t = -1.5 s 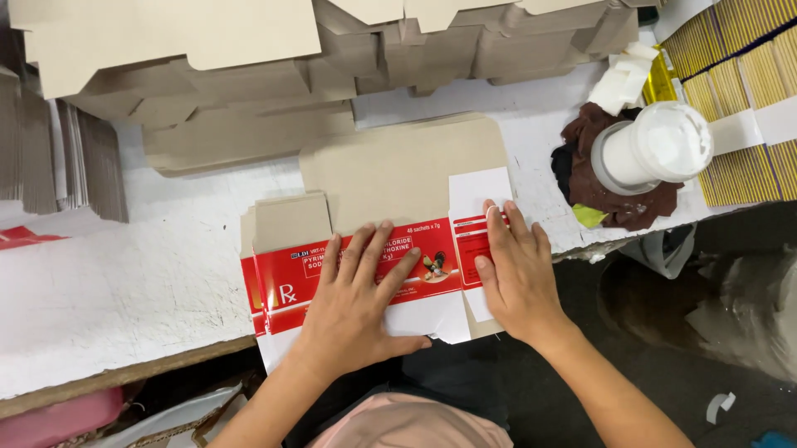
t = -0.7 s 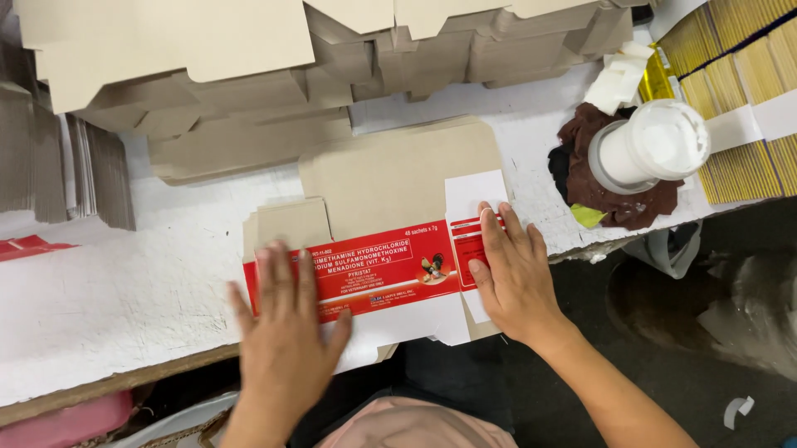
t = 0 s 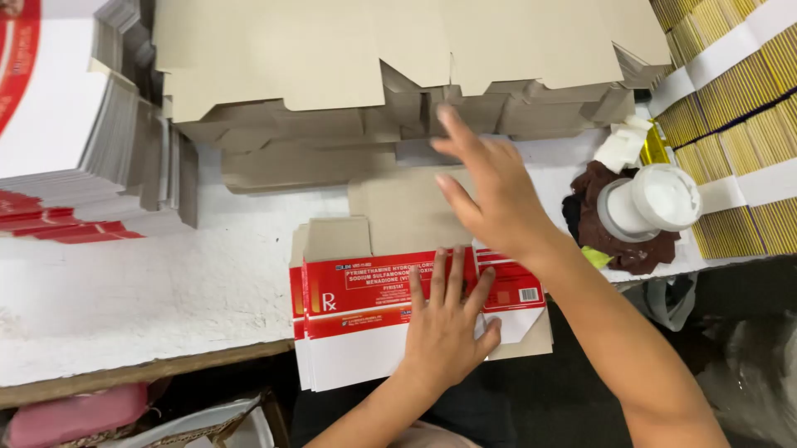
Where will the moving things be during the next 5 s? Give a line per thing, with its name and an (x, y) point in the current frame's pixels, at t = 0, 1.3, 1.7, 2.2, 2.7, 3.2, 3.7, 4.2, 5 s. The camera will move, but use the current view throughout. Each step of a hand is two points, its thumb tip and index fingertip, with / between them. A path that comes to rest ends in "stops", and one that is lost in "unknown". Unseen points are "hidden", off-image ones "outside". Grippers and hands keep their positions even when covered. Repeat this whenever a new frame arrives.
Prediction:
red and white printed carton blank: (398, 31) (526, 20) (510, 32) (437, 257) (445, 257) (450, 257) (450, 262) (449, 263) (443, 264)
left hand: (496, 323)/(486, 268) (494, 323)/(485, 269) (492, 322)/(483, 268) (463, 368)/(455, 331) (428, 418)/(421, 399) (382, 336)/(353, 284) (379, 329)/(347, 282) (379, 326)/(348, 276) (442, 354)/(436, 260)
right hand: (443, 183)/(448, 114) (516, 40)/outside (520, 80)/(538, 21) (461, 328)/(464, 266) (486, 289)/(506, 239) (497, 293)/(516, 240) (481, 296)/(523, 236) (481, 297)/(520, 237) (601, 231)/(662, 185)

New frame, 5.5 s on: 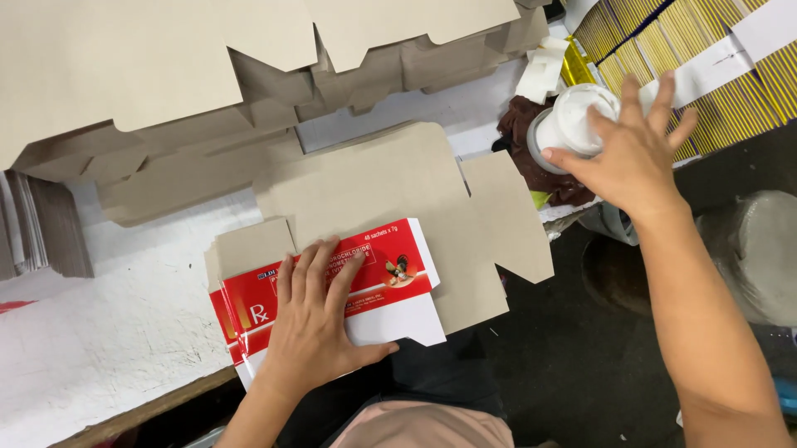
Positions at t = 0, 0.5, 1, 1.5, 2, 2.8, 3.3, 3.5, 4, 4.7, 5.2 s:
red and white printed carton blank: (374, 253) (372, 251) (373, 253) (371, 252) (370, 251) (356, 261) (353, 262) (353, 259) (348, 268) (343, 281) (343, 281)
red and white printed carton blank: (261, 19) (261, 19) (261, 19) (261, 19) (261, 19) (261, 19) (261, 19) (261, 19) (261, 19) (276, 12) outside
left hand: (395, 349)/(354, 255) (392, 345)/(355, 257) (390, 348)/(360, 258) (393, 348)/(360, 259) (392, 350)/(359, 257) (299, 325)/(263, 283) (306, 336)/(264, 287) (309, 332)/(266, 283) (435, 300)/(412, 247) (439, 310)/(413, 253) (435, 310)/(413, 256)
right hand: (548, 158)/(587, 124) (596, 164)/(595, 147) (431, 243)/(417, 226) (438, 253)/(421, 238) (510, 243)/(517, 198) (440, 259)/(445, 204) (439, 257)/(446, 204) (437, 256)/(443, 202) (436, 253)/(446, 187) (185, 136)/(109, 2) outside

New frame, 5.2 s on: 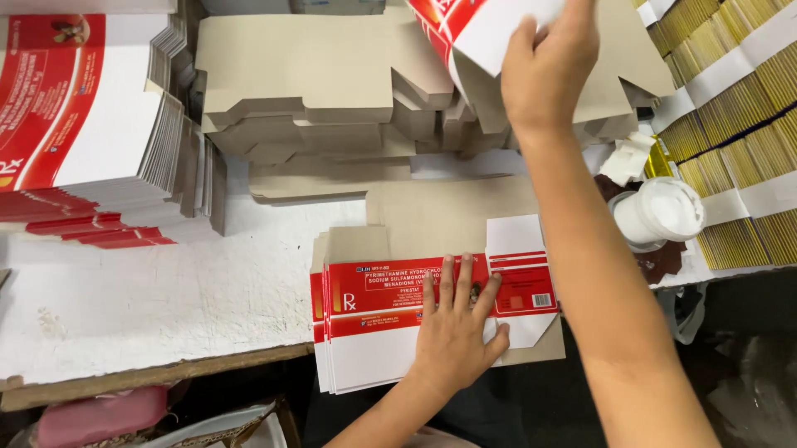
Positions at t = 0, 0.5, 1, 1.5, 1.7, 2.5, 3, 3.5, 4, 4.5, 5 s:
red and white printed carton blank: (536, 44) (525, 65) (455, 267) (454, 264) (448, 262) (457, 266) (455, 268) (458, 266) (455, 266) (452, 268) (439, 274)
left hand: (503, 328)/(493, 274) (503, 327)/(492, 273) (496, 324)/(491, 290) (493, 332)/(490, 303) (479, 401)/(481, 368) (373, 338)/(342, 286) (372, 340)/(340, 288) (371, 345)/(340, 291) (407, 343)/(384, 270) (447, 358)/(441, 263) (451, 360)/(435, 274)
right hand: (526, 32)/outside (509, 120)/(519, 64) (479, 304)/(499, 244) (490, 290)/(519, 236) (489, 289)/(519, 236) (488, 291)/(520, 233) (489, 292)/(521, 234) (488, 296)/(520, 234) (484, 294)/(514, 233) (518, 289)/(537, 230) (515, 283)/(494, 259)

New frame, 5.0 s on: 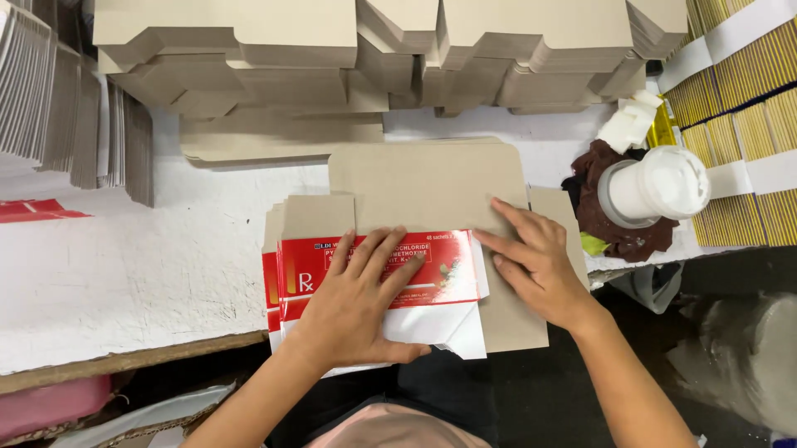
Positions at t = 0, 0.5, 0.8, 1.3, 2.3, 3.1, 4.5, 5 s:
red and white printed carton blank: (417, 255) (417, 253) (425, 249) (412, 248) (399, 265) (399, 252) (413, 255) (406, 266)
red and white printed carton blank: (349, 15) (349, 15) (349, 15) (349, 15) (349, 15) (349, 15) (349, 15) outside
left hand: (428, 352)/(413, 255) (428, 351)/(411, 254) (428, 346)/(412, 253) (423, 356)/(415, 251) (333, 333)/(304, 274) (409, 299)/(402, 249) (488, 306)/(490, 258) (485, 316)/(486, 269)
right hand: (501, 264)/(479, 237) (498, 262)/(473, 241) (521, 313)/(493, 293) (548, 287)/(560, 235) (488, 272)/(514, 220) (477, 274)/(510, 213) (497, 264)/(526, 195) (285, 52)/outside

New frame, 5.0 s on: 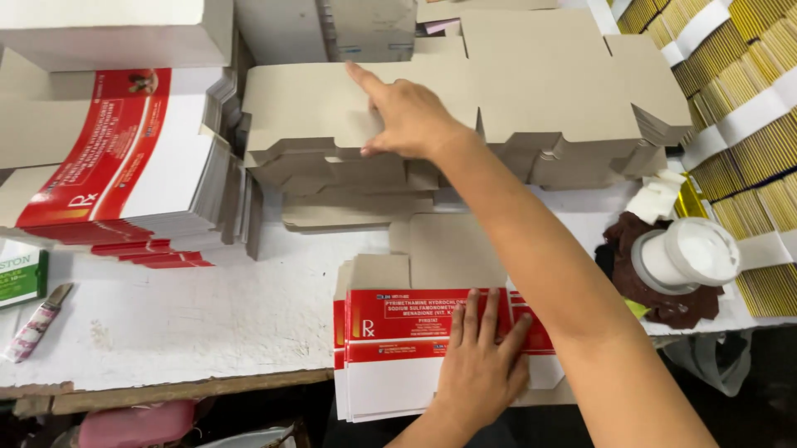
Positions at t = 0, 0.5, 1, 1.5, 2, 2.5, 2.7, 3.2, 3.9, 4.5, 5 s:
red and white printed carton blank: (461, 93) (549, 64) (547, 94) (478, 303) (471, 295) (482, 293) (476, 294) stops
left hand: (524, 358)/(523, 314) (521, 360)/(521, 315) (519, 357)/(518, 312) (514, 354)/(508, 317) (502, 383)/(496, 349) (410, 377)/(392, 325) (398, 367)/(370, 310) (395, 367)/(367, 312) (470, 385)/(457, 293) (470, 393)/(453, 291) (467, 387)/(458, 296)
right hand: (364, 145)/(345, 59) (516, 74)/outside (513, 145)/(506, 99) (494, 357)/(497, 301) (506, 321)/(529, 273) (504, 332)/(544, 271) (502, 343)/(547, 268) (500, 343)/(542, 268) (592, 289)/(627, 244) (649, 271)/(688, 245) (707, 276)/(708, 259)

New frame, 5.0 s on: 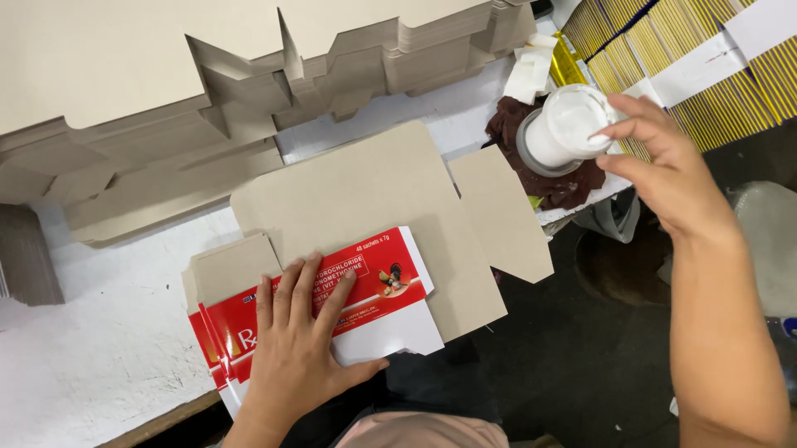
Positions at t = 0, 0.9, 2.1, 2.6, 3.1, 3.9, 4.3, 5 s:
red and white printed carton blank: (367, 261) (356, 267) (343, 271) (344, 273) (344, 270) (349, 282) stops
red and white printed carton blank: (237, 22) (237, 22) (237, 22) (237, 22) (237, 22) (237, 22) outside outside
left hand: (382, 362)/(346, 271) (386, 369)/(350, 275) (388, 372)/(351, 276) (297, 362)/(248, 318) (310, 349)/(264, 297) (442, 307)/(418, 253) (446, 308)/(420, 254) (447, 313)/(423, 259)
right hand: (597, 167)/(596, 148) (426, 242)/(413, 232) (438, 267)/(439, 210) (435, 268)/(438, 214) (435, 267)/(438, 212) (267, 166)/(211, 50) (140, 123)/outside (365, 52)/outside

